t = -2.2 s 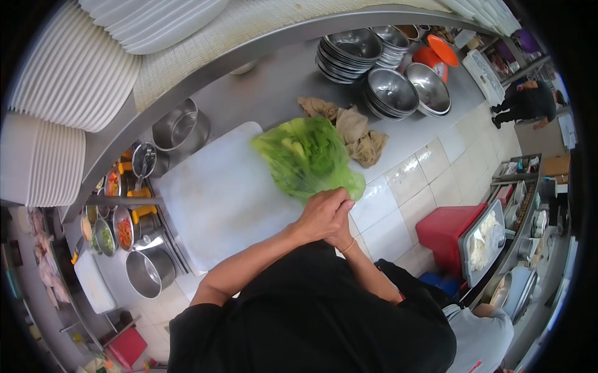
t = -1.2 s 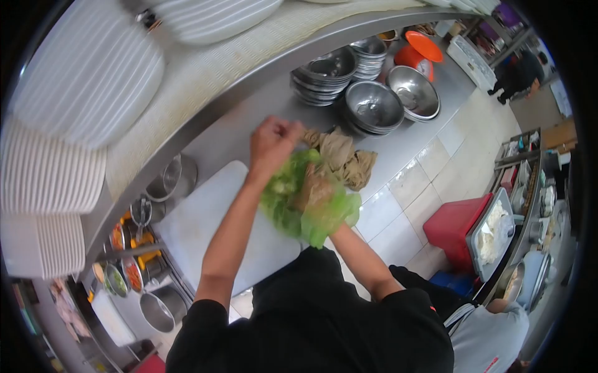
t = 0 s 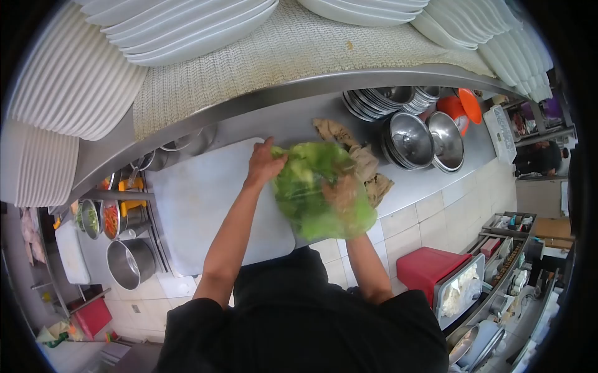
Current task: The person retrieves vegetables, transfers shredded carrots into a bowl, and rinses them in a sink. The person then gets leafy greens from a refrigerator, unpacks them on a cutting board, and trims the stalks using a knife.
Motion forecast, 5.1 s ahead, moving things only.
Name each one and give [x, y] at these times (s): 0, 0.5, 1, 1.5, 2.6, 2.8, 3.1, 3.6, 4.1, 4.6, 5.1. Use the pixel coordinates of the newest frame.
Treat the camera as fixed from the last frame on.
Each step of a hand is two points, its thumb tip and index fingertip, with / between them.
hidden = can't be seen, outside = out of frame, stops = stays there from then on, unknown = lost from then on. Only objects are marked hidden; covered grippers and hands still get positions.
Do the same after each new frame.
green plastic bag: [320, 189] [320, 198] [325, 176] [340, 175] [339, 176] [333, 172] [322, 154] [311, 145] [302, 154] stops
bunch of bok choy: [310, 179] [313, 186] [317, 166] [329, 168] [333, 170] [327, 178] [344, 171] [389, 193] [251, 170] [247, 175] [247, 175]
left hand: [283, 155]/[269, 140] [289, 175]/[258, 163] [284, 152]/[260, 142] [301, 152]/[304, 145] [309, 137]/[312, 135] [301, 118]/[302, 116] [277, 93]/[270, 87] [260, 93]/[253, 88] [181, 213]/[181, 210] [133, 275]/[126, 274] [134, 239]/[127, 235]
right hand: [323, 183]/[334, 165] [319, 195]/[339, 173] [324, 168]/[336, 141] [346, 179]/[346, 152] [349, 188]/[345, 163] [346, 190]/[343, 164] [360, 189]/[364, 167] [398, 207]/[407, 187] [262, 189]/[268, 165] [272, 164]/[274, 152] [270, 213]/[273, 194]

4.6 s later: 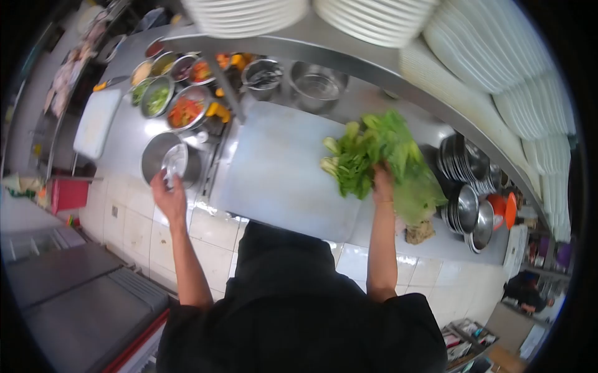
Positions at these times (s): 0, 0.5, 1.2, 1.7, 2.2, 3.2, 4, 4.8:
yellow-handled knife: [109, 83] [109, 83] [109, 83] [109, 83] [109, 83] [100, 85] [161, 179] [237, 187]
single bok choy head: hidden [373, 215] [279, 192] [289, 196] [289, 196] [289, 196] [283, 191] [256, 172]
left hand: [175, 176]/[167, 170] [205, 142]/[197, 134] [217, 108]/[214, 101] [127, 130]/[122, 130] [107, 110]/[102, 108] [91, 99]/[88, 98] [136, 213]/[131, 218] [215, 210]/[212, 225]
right hand: [374, 163]/[377, 155] [382, 198]/[389, 185] [280, 168]/[293, 165] [293, 166]/[297, 165] [220, 105]/[243, 94] [270, 167]/[276, 173] [283, 169]/[290, 164] [271, 160]/[274, 154]

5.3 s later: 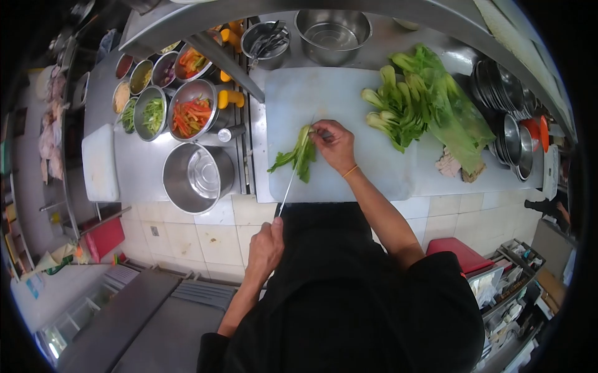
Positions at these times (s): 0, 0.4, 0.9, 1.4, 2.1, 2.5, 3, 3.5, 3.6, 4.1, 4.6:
yellow-handled knife: [289, 186] [293, 181] [291, 182] [252, 196] [270, 197] [280, 188] [268, 190] [295, 181] [297, 185] [301, 185] [303, 179]
single bok choy head: [299, 154] [299, 151] [296, 157] [284, 164] [334, 36] stops
single bok choy head: hidden hidden hidden hidden hidden hidden [330, 138] [309, 148] [310, 148] [307, 148] [305, 148]
left hand: [277, 219]/[275, 233] [285, 205]/[280, 220] [275, 221]/[276, 233] [248, 232]/[263, 246] [262, 234]/[274, 248] [268, 227]/[276, 242] [261, 227]/[274, 241] [283, 222]/[285, 235] [286, 222]/[287, 234] [290, 222]/[288, 236] [293, 212]/[289, 225]
right hand: [315, 135]/[314, 127] [314, 133]/[315, 126] [325, 146]/[316, 127] [305, 150]/[295, 147] [384, 105]/[374, 95] [408, 132]/[400, 123] [338, 128]/[339, 113] [320, 136]/[317, 127] stops

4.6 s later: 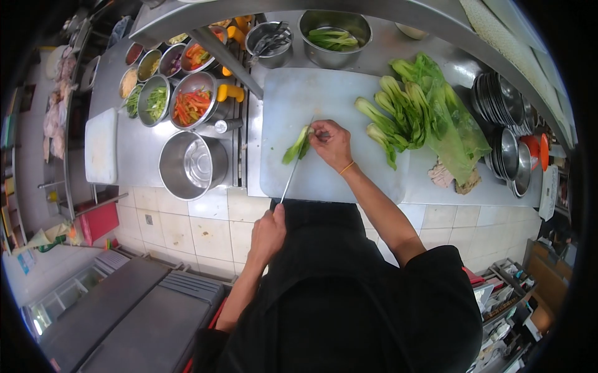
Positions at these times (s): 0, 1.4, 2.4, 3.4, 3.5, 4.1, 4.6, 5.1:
yellow-handled knife: [292, 174] [263, 183] [294, 170] [300, 180] [303, 168] [269, 172] [263, 181] [275, 173]
single bok choy head: [298, 145] [334, 38] hidden hidden hidden hidden hidden hidden
single bok choy head: [381, 143] [383, 136] [306, 153] [308, 154] [306, 154] [301, 159] [333, 34] [334, 35]
single bok choy head: hidden hidden [376, 114] [376, 114] [376, 114] [376, 114] [376, 114] [338, 146]
left hand: [280, 206]/[276, 220] [251, 224]/[263, 243] [277, 214]/[276, 229] [290, 210]/[285, 225] [292, 204]/[287, 220] [257, 215]/[269, 233] [253, 221]/[265, 240] [263, 208]/[272, 232]
right hand: [313, 134]/[313, 127] [377, 139]/[377, 127] [316, 138]/[318, 128] [318, 141]/[321, 131] [319, 141]/[321, 132] [319, 152]/[303, 146] [356, 50]/[346, 27] [339, 127]/[339, 117]

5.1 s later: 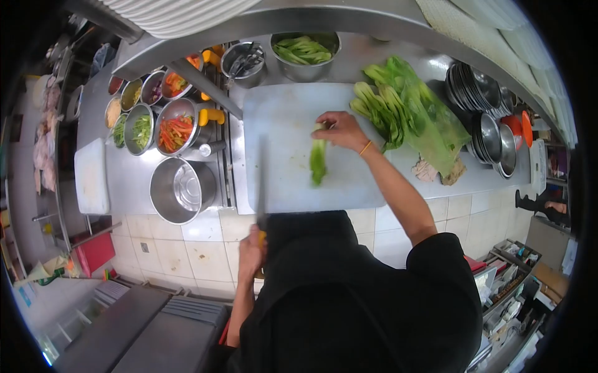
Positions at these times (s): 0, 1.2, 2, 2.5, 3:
yellow-handled knife: [262, 189] [276, 192] [272, 193] [241, 192] [291, 205]
single bok choy head: [319, 157] [281, 165] [285, 167] [283, 148] [304, 48]
left hand: [254, 224]/[265, 246] [267, 222]/[263, 238] [257, 232]/[259, 245] [236, 233]/[251, 249] [264, 237]/[264, 257]
right hand: [318, 138]/[317, 128] [298, 146]/[298, 137] [314, 154]/[308, 137] [305, 138]/[294, 130] [361, 109]/[355, 97]

